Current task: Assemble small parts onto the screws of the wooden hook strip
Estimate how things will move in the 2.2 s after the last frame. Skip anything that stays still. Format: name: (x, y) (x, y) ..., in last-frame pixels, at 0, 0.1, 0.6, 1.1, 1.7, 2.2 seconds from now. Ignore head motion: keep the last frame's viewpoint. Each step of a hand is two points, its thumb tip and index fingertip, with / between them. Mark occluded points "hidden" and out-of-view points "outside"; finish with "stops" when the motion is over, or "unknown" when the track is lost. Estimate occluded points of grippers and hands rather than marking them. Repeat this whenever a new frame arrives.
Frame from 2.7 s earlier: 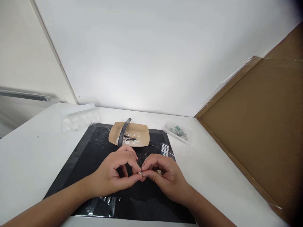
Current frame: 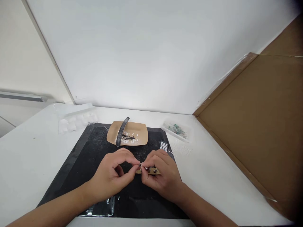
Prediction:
small metal part: (141, 165) (140, 165) (138, 168) (136, 169) (137, 169) (137, 167)
left hand: (136, 167)/(141, 166) (136, 167)/(140, 166) (134, 173)/(135, 172) (132, 176)/(132, 175) (137, 172)/(135, 172) (137, 174)/(134, 172)
right hand: (144, 164)/(146, 168) (143, 164)/(145, 168) (141, 167)/(143, 173) (139, 170)/(140, 175) (140, 170)/(141, 171) (139, 168)/(141, 171)

